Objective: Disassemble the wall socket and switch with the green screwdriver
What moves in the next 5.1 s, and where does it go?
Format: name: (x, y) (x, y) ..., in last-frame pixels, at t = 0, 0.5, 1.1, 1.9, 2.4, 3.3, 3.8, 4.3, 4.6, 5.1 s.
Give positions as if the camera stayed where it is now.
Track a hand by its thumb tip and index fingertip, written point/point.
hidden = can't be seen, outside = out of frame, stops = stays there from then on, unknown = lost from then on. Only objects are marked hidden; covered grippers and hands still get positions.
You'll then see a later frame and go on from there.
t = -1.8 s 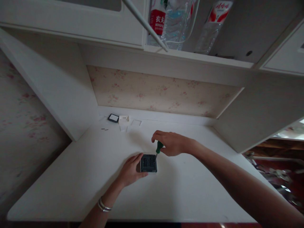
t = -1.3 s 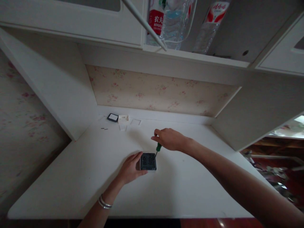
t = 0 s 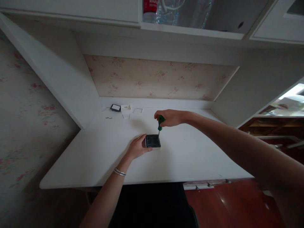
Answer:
green-handled screwdriver: (160, 127) (161, 126) (159, 127) (162, 131) (161, 127) (152, 129) (150, 129) stops
right hand: (158, 126)/(154, 119) (157, 120)/(159, 121) (155, 122)/(159, 121) (160, 126)/(159, 126) (164, 124)/(161, 123) (155, 125)/(153, 125) (148, 123)/(151, 124) (149, 130)/(145, 131) (146, 124)/(149, 123) (149, 126)/(146, 127)

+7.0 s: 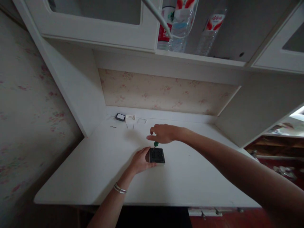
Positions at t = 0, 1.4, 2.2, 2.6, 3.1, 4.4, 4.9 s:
green-handled screwdriver: (156, 144) (155, 141) (155, 142) (155, 141) (156, 143) (159, 134) (178, 147)
right hand: (152, 140)/(153, 136) (153, 143)/(153, 138) (156, 141)/(150, 139) (154, 143)/(152, 137) (155, 138)/(152, 136) (161, 129)/(160, 131) (182, 146)/(181, 146)

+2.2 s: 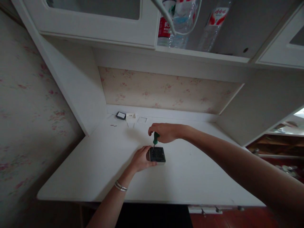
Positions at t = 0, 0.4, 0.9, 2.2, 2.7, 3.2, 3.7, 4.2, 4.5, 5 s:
green-handled screwdriver: (155, 141) (155, 139) (156, 141) (159, 133) (178, 145) (178, 157) (177, 157) (178, 155) (176, 151) (178, 150)
right hand: (156, 140)/(150, 137) (154, 142)/(152, 135) (155, 137)/(153, 134) (161, 127)/(160, 129) (183, 145)/(181, 145) (183, 166)/(179, 160) (182, 166)/(178, 159) (182, 159)/(181, 156) (181, 154)/(181, 151) (182, 152)/(183, 151)

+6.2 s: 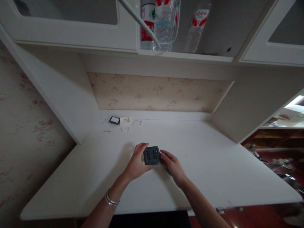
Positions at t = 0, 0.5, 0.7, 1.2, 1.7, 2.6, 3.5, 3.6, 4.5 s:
dark square socket module: (152, 156) (149, 154) (149, 154) (150, 153) (151, 154) (151, 154) (151, 155) (150, 155) (151, 147)
left hand: (152, 165)/(149, 144) (146, 157)/(140, 142) (140, 152)/(139, 144) (144, 154)/(145, 151) (145, 155)/(145, 151) (145, 155)/(147, 152) (145, 157)/(146, 154) (146, 158)/(146, 153) (143, 142)/(143, 141)
right hand: (162, 154)/(159, 151) (158, 155)/(155, 152) (157, 155)/(155, 151) (158, 155)/(156, 152) (159, 155)/(157, 152) (160, 155)/(157, 152) (159, 154)/(159, 150) (159, 154)/(157, 150) (156, 146)/(156, 146)

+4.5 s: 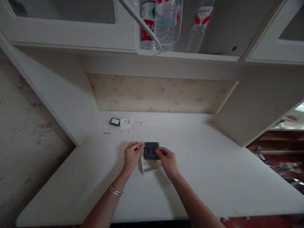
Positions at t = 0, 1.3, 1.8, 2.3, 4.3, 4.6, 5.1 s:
dark square socket module: (152, 151) (147, 143) (134, 140) (127, 140) (141, 122) stops
white plastic mounting box: (150, 165) (150, 165) (150, 165) (150, 165) (147, 151) (141, 140) (146, 127)
left hand: (143, 145)/(144, 144) (145, 147)/(146, 150) (131, 143)/(132, 144) (124, 143)/(125, 143) (142, 159)/(146, 156) (139, 147)/(142, 148) (144, 133)/(145, 133)
right hand: (156, 150)/(156, 149) (151, 141)/(151, 141) (145, 133)/(144, 132) (135, 128)/(136, 129) (142, 121)/(142, 122) (150, 125)/(151, 123) (176, 170)/(174, 163)

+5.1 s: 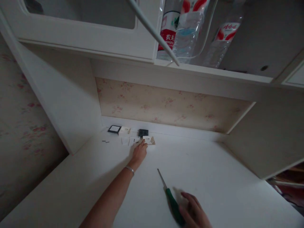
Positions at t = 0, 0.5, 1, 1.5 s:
green-handled screwdriver: (169, 194) (160, 187) (99, 182) hidden
left hand: (145, 147)/(147, 148) (147, 180)/(148, 177) (97, 192)/(99, 181) unknown
right hand: (182, 206)/(180, 194) (161, 200)/(158, 191) outside/(158, 219) outside/(184, 225)

